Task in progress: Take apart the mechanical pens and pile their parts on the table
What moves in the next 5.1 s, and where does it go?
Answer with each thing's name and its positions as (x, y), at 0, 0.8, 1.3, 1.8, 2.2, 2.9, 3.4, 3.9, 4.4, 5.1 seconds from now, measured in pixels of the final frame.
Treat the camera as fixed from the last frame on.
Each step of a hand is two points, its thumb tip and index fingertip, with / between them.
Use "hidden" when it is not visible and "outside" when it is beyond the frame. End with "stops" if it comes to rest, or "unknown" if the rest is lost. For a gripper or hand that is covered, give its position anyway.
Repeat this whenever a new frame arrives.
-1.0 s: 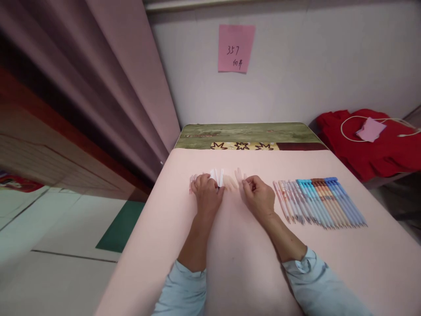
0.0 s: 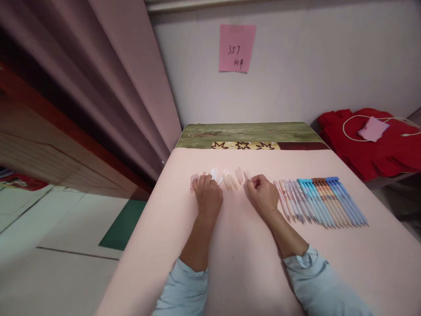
white ink refill: (222, 178) (207, 164) (212, 169) (217, 172) (221, 173) (228, 177) (226, 179) (224, 181) (221, 183) (227, 179)
plain pink front pen barrel: (247, 179) (236, 189) (231, 190) (231, 189) (232, 191) (237, 190) (233, 189) (233, 192) (231, 192) (239, 182)
patterned pink rear pen barrel: (191, 184) (191, 184) (191, 184) (191, 184) (191, 184) (193, 183) (186, 175) (184, 174) (202, 173) (211, 175)
left hand: (216, 186)/(220, 187) (212, 174)/(213, 174) (220, 177)/(219, 178) (224, 180)/(224, 178) (222, 179)/(225, 175) (197, 186)/(193, 189) (188, 174)/(189, 182) (190, 174)/(189, 176) (206, 174)/(205, 172) (217, 175)/(216, 177)
right hand: (251, 182)/(252, 185) (234, 192)/(233, 191) (232, 195)/(230, 192) (231, 193)/(230, 190) (232, 192)/(231, 189) (233, 190)/(235, 189) (233, 192)/(234, 190) (232, 194)/(230, 192) (232, 195)/(229, 192) (238, 184)/(240, 181)

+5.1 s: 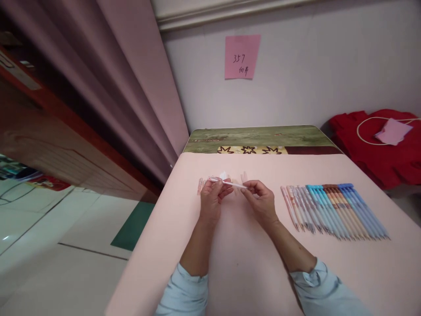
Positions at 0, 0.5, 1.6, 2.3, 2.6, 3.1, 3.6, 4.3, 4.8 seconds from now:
plain pink front pen barrel: (243, 187) (241, 189) (239, 190) (234, 186) (265, 201) (279, 212) (290, 221) stops
patterned pink rear pen barrel: (216, 180) (220, 180) (221, 181) (212, 177) (254, 178) (270, 189) (283, 198) stops
patterned pink rear pen barrel: (202, 187) (202, 187) (202, 187) (202, 187) (202, 187) (202, 187) (201, 187) (200, 187) (191, 184)
left hand: (222, 180)/(221, 181) (224, 180)/(223, 181) (224, 181)/(223, 182) (215, 178)/(213, 178) (264, 181)/(255, 175) (288, 192)/(283, 192) (233, 183)/(232, 182) (199, 190)/(197, 189) (190, 193)/(191, 187)
right hand: (243, 189)/(245, 186) (247, 187)/(243, 197) (242, 191)/(241, 196) (246, 186)/(241, 198) (224, 210)/(229, 212) unknown

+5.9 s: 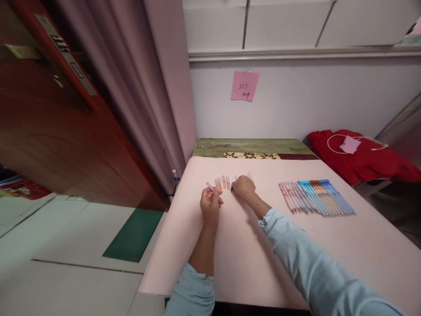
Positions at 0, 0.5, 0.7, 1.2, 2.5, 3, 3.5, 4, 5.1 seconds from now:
white ink refill: (234, 180) (235, 184) (229, 187) (225, 188) (222, 187) (221, 186) (223, 187) (225, 187) (227, 188)
plain pink front pen barrel: (251, 177) (251, 177) (251, 177) (251, 177) (254, 176) (241, 188) (243, 190) (240, 192) (235, 191)
left hand: (218, 191)/(214, 190) (217, 188)/(216, 187) (214, 186)/(213, 185) (215, 184)/(214, 183) (215, 185)/(216, 185) (213, 183)/(213, 185) (216, 182)/(215, 184) (220, 182)/(219, 184) (223, 183)/(222, 185)
right hand: (236, 184)/(238, 184) (239, 191)/(239, 193) (239, 194)/(238, 196) (238, 193)/(236, 194) (258, 177)/(255, 175) (244, 188)/(245, 185) (242, 190)/(240, 188) (239, 192)/(240, 191) (236, 195)/(239, 189)

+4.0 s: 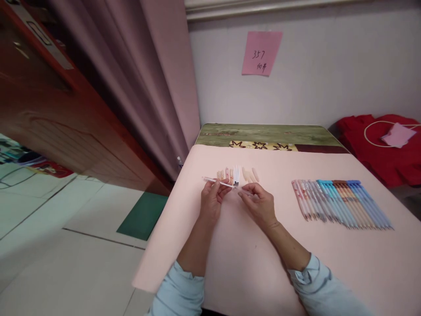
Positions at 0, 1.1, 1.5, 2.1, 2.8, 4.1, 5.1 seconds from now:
patterned pink rear pen barrel: (210, 180) (217, 181) (217, 181) (219, 181) (219, 179) (278, 183) (285, 186)
plain pink front pen barrel: (243, 190) (238, 189) (238, 190) (238, 192) (234, 194) (288, 202) (295, 206)
left hand: (220, 180)/(220, 181) (223, 181)/(223, 182) (224, 181)/(225, 181) (226, 182)/(227, 183) (228, 184)/(226, 187) (222, 183)/(221, 187) (211, 187)/(208, 185)
right hand: (242, 192)/(244, 191) (238, 195)/(242, 188) (239, 194)/(241, 192) (240, 194)/(242, 196) (237, 196)/(237, 198) (288, 200)/(288, 202) (266, 172)/(264, 174)

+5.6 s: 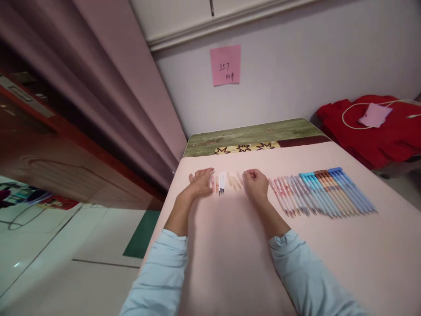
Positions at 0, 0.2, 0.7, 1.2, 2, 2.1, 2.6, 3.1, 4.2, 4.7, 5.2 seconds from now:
patterned pink rear pen barrel: (214, 182) (214, 181) (199, 173) (192, 183) (192, 183) (193, 183) (190, 183) (190, 183) (190, 183) (189, 183) (185, 185)
white ink refill: (224, 180) (224, 180) (224, 180) (226, 179) (228, 182) (228, 183) (214, 183) (213, 187) (201, 181) (205, 183) (203, 185)
plain pink front pen barrel: (239, 178) (239, 178) (239, 178) (239, 178) (239, 178) (239, 178) (239, 178) (239, 178) (239, 178) (239, 179) (221, 183)
left hand: (209, 191)/(215, 171) (211, 192)/(217, 174) (208, 179)/(197, 166) (198, 182)/(192, 179) (200, 181)/(196, 182) (200, 181)/(198, 181) (190, 179)/(197, 182) (190, 180)/(195, 183) (189, 182)/(191, 182) stops
right hand: (247, 173)/(246, 175) (246, 174)/(244, 176) (240, 175)/(239, 178) (224, 187)/(226, 190) (233, 188)/(235, 191) (233, 188)/(235, 192) (220, 192)/(221, 195) (219, 195)/(217, 196) (246, 174)/(245, 171) (241, 181)/(243, 181) (221, 185)/(224, 184)

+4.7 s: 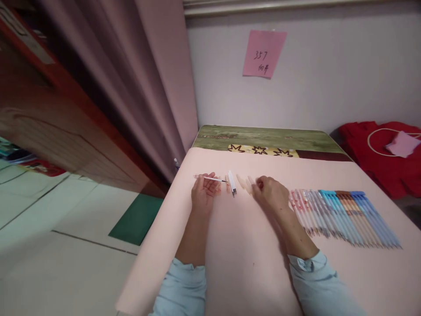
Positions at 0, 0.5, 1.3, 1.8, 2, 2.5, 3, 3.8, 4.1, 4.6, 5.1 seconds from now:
patterned pink rear pen barrel: (200, 176) (196, 178) (198, 177) (207, 176) (206, 176) (205, 175) (209, 175) (211, 175) (211, 176) (213, 176) (216, 177)
plain pink front pen barrel: (252, 182) (236, 183) (230, 185) (232, 183) (231, 183) (231, 183) (231, 184) (232, 185) (231, 186) stops
left hand: (201, 174)/(206, 176) (199, 174)/(204, 177) (201, 173)/(205, 177) (212, 174)/(215, 177) (211, 174)/(215, 177) (211, 174)/(214, 177) (216, 175)/(217, 177) (217, 175)/(219, 177) (218, 175)/(219, 177) (218, 176)/(220, 179) (222, 177)/(222, 180)
right hand: (257, 185)/(257, 184) (240, 187)/(241, 186) (237, 189)/(236, 189) (233, 186)/(235, 183) (232, 186)/(235, 184) (232, 186)/(235, 185) (237, 181)/(236, 195) (230, 186)/(234, 190) (229, 187)/(233, 191) (231, 185)/(234, 196) (230, 189)/(232, 194)

